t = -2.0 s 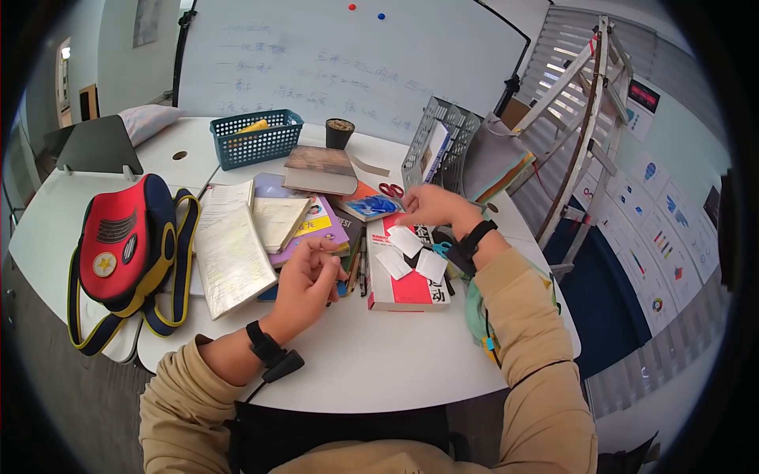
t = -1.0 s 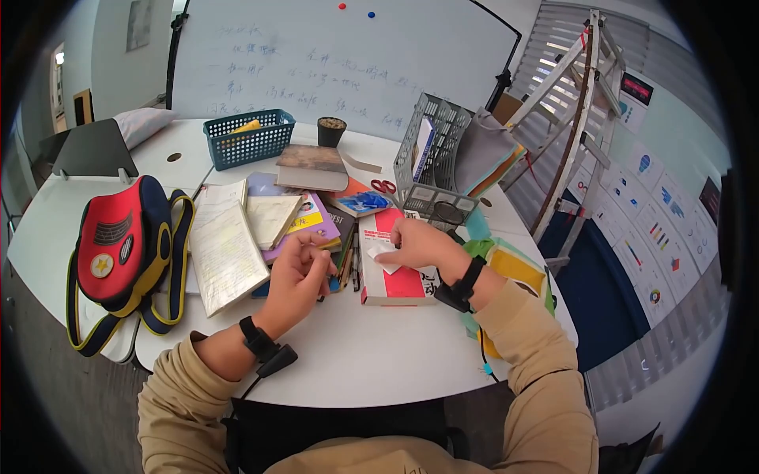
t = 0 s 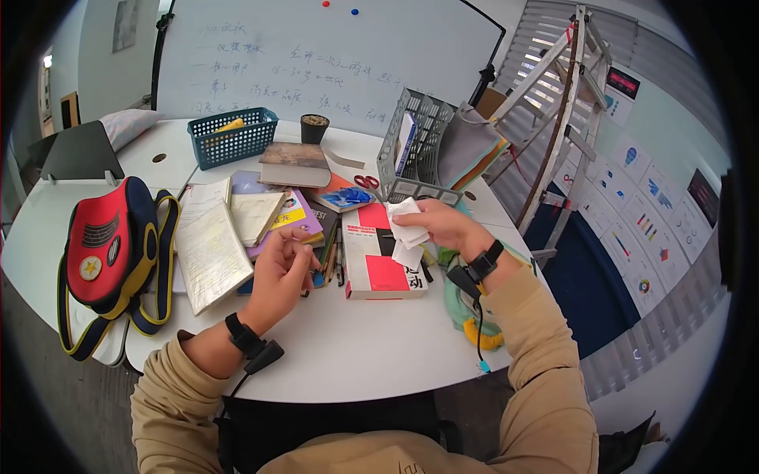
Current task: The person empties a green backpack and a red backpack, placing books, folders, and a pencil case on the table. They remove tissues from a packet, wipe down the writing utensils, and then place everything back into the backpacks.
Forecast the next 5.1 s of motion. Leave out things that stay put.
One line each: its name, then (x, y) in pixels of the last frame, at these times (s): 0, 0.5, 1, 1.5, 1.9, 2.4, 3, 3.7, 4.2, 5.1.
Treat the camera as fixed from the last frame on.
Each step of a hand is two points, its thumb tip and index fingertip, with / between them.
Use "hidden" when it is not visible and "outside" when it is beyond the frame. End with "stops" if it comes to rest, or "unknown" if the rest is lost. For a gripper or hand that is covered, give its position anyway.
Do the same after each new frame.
stack of folded white tissues: (407, 225) (418, 250) (420, 250) (354, 253) (340, 253) (328, 251) (326, 252) (332, 254) (366, 242) (380, 241)
left hand: (308, 248)/(307, 236) (309, 249)/(308, 237) (310, 250)/(309, 238) (331, 265)/(330, 253) (322, 257)/(324, 242) (333, 264)/(336, 239) (329, 259)/(333, 242) (333, 264)/(338, 246) (362, 255)/(357, 231) (371, 253)/(366, 233)
right hand: (394, 219)/(390, 219) (412, 249)/(416, 245) (414, 243)/(416, 242) (358, 241)/(353, 241) (346, 235)/(326, 238) (338, 241)/(327, 243) (408, 254)/(418, 239) (392, 241)/(386, 228) (381, 247)/(370, 236) (379, 258)/(386, 232)

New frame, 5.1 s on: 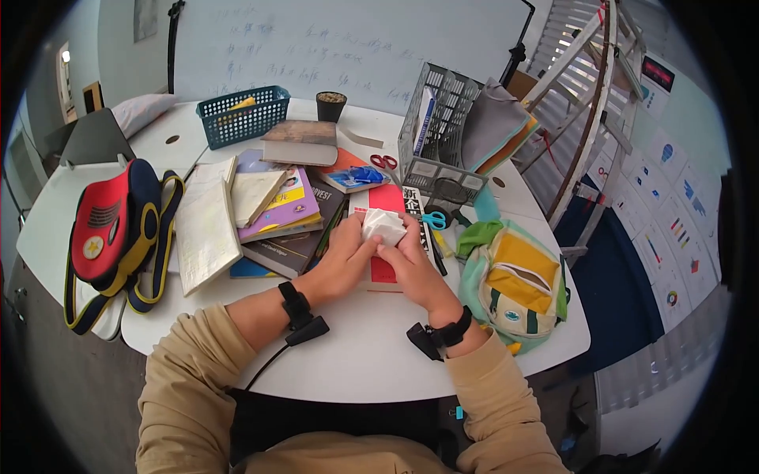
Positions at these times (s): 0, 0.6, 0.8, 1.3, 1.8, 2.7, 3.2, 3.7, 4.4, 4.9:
stack of folded white tissues: (383, 226) (375, 236) (375, 237) (377, 233) (370, 216) (395, 206) (392, 211) (368, 210) (374, 215) (380, 219)
left hand: (373, 240)/(370, 217) (371, 257)/(370, 216) (374, 253)/(373, 217) (377, 249)/(376, 221) (380, 224)/(373, 207) (403, 218)/(397, 201) (401, 217)/(399, 195) (372, 204)/(376, 197) (375, 212)/(380, 209) (381, 217)/(385, 209)
right hand: (380, 246)/(392, 217) (382, 262)/(390, 208) (383, 260)/(389, 206) (379, 240)/(381, 210) (389, 228)/(384, 221) (408, 220)/(394, 213) (407, 222)/(394, 216) (410, 219)/(410, 222) (384, 236)/(392, 227) (387, 231)/(391, 225)

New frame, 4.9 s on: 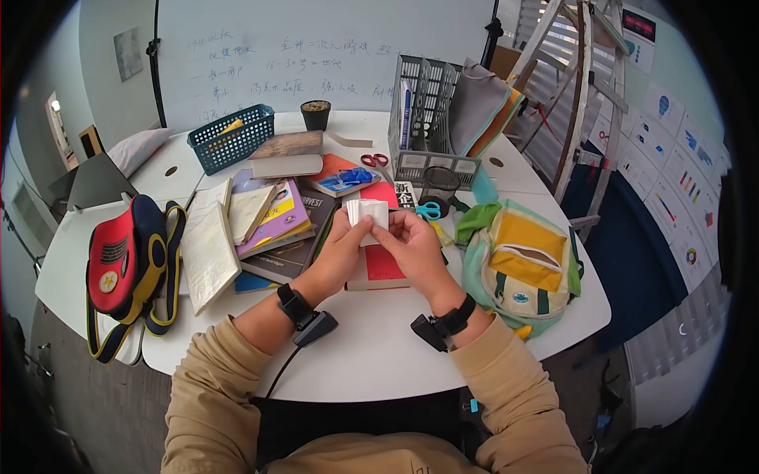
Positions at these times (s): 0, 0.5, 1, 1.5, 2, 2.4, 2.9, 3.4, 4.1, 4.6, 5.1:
blue plastic tissue packet: (351, 177) (351, 177) (351, 177) (355, 177) (367, 177) (339, 178) (354, 243) (346, 247) (340, 258) (336, 252) (333, 247)
stack of folded white tissues: (368, 218) (366, 220) (371, 237) (361, 234) stops
left hand: (366, 216)/(372, 208) (366, 215)/(374, 205) (353, 219)/(353, 201) (334, 173)/(341, 166) (347, 178)/(350, 166) (320, 178)/(318, 188) (335, 254)/(327, 251) (333, 262)/(321, 247) (321, 259)/(324, 240) (314, 258)/(322, 233) (313, 259)/(320, 240)
right hand: (374, 228)/(379, 222) (381, 225)/(384, 218) (373, 257)/(382, 240) (377, 240)/(381, 234) (393, 227)/(394, 220) (384, 245)/(395, 238) (344, 268)/(360, 214) (342, 270)/(350, 212) (362, 247)/(364, 251) (357, 249)/(358, 240) (348, 264)/(358, 237)

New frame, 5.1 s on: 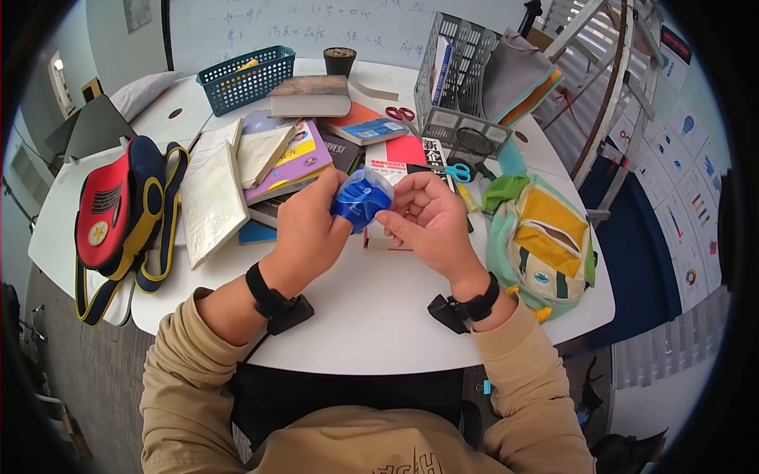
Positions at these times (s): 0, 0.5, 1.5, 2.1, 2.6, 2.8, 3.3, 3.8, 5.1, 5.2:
blue plastic tissue packet: (362, 198) (374, 191) (366, 202) (335, 192) (330, 190) (330, 190) (327, 187) (328, 189) (338, 189) (339, 188)
folded white tissue: hidden hidden hidden (406, 191) (400, 187) (409, 179) (358, 209) (357, 219) (374, 208) (376, 207)
left hand: (337, 210)/(347, 188) (363, 206)/(361, 180) (374, 223)/(358, 181) (341, 179)/(354, 167) (292, 155)/(340, 161) (291, 157)/(339, 160) (283, 161)/(337, 160) (282, 163)/(340, 160) (291, 169)/(340, 157) (291, 168)/(339, 155)
right hand: (380, 219)/(393, 189) (395, 202)/(403, 175) (385, 217)/(398, 172) (399, 204)/(421, 179) (405, 210)/(420, 197) (414, 198)/(423, 191) (375, 234)/(381, 221) (372, 247)/(375, 237) (382, 226)/(381, 209) (381, 227)/(381, 208)

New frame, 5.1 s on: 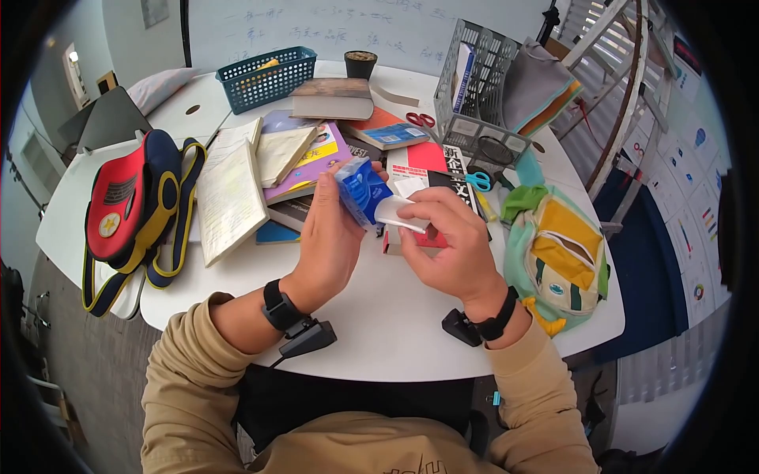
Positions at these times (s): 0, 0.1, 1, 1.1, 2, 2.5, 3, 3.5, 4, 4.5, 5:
blue plastic tissue packet: (363, 192) (364, 192) (363, 204) (359, 201) (365, 205) (366, 195) (368, 208) (379, 220) (381, 229) (392, 199) (390, 193)
folded white tissue: (400, 213) (402, 212) (393, 218) (388, 218) (385, 222) (389, 210) hidden hidden hidden hidden hidden
left hand: (316, 170)/(366, 160) (317, 169)/(365, 158) (335, 173)/(363, 157) (329, 171)/(361, 153) (337, 170)/(378, 158) (387, 209)/(353, 170) (376, 214)/(352, 170) (365, 222)/(378, 190) (375, 236)/(396, 196) (409, 219)/(381, 164) (384, 192)/(391, 164)
right hand: (407, 232)/(408, 214) (406, 232)/(407, 213) (406, 209)/(410, 204) (403, 214)/(406, 206) (393, 225)/(391, 211) (405, 214)/(405, 203) (400, 234)/(404, 207) (398, 242)/(404, 215) (402, 232)/(408, 207) (431, 203)/(436, 189) (435, 199)/(435, 190)

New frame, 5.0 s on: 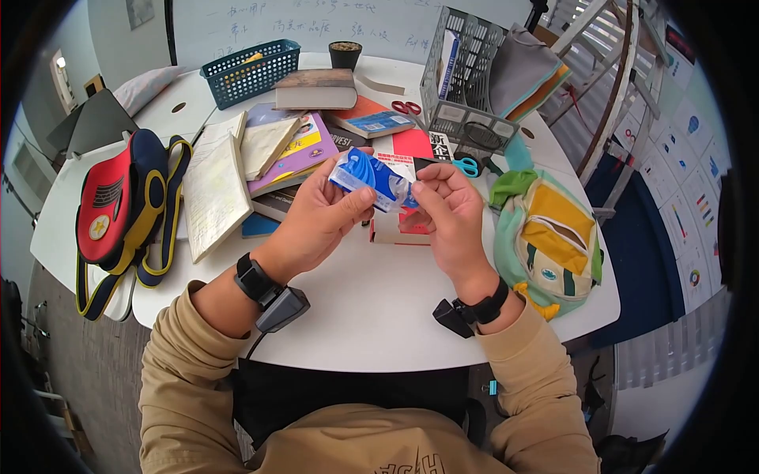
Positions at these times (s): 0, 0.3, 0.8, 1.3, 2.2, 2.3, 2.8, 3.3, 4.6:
blue plastic tissue packet: (372, 180) (355, 165) (344, 174) (336, 166) (344, 165) (344, 166) (344, 161) (358, 173) (369, 180)
folded white tissue: hidden hidden (409, 179) (370, 193) (378, 183) (379, 181) (362, 191) (375, 193) hidden
left hand: (365, 179)/(373, 150) (330, 153)/(364, 149) (314, 151)/(357, 150) (309, 151)/(352, 145) (326, 163)/(362, 157) (325, 164)/(362, 158) (319, 158)/(361, 153) (338, 170)/(376, 168) (347, 177)/(389, 177)
right hand: (418, 184)/(418, 176) (396, 203)/(419, 182) (415, 196)/(426, 189) (389, 213)/(385, 192) (389, 204)/(387, 181) (389, 202)/(388, 180) (375, 224)/(359, 195) (383, 212)/(374, 195) (378, 226)/(372, 208)

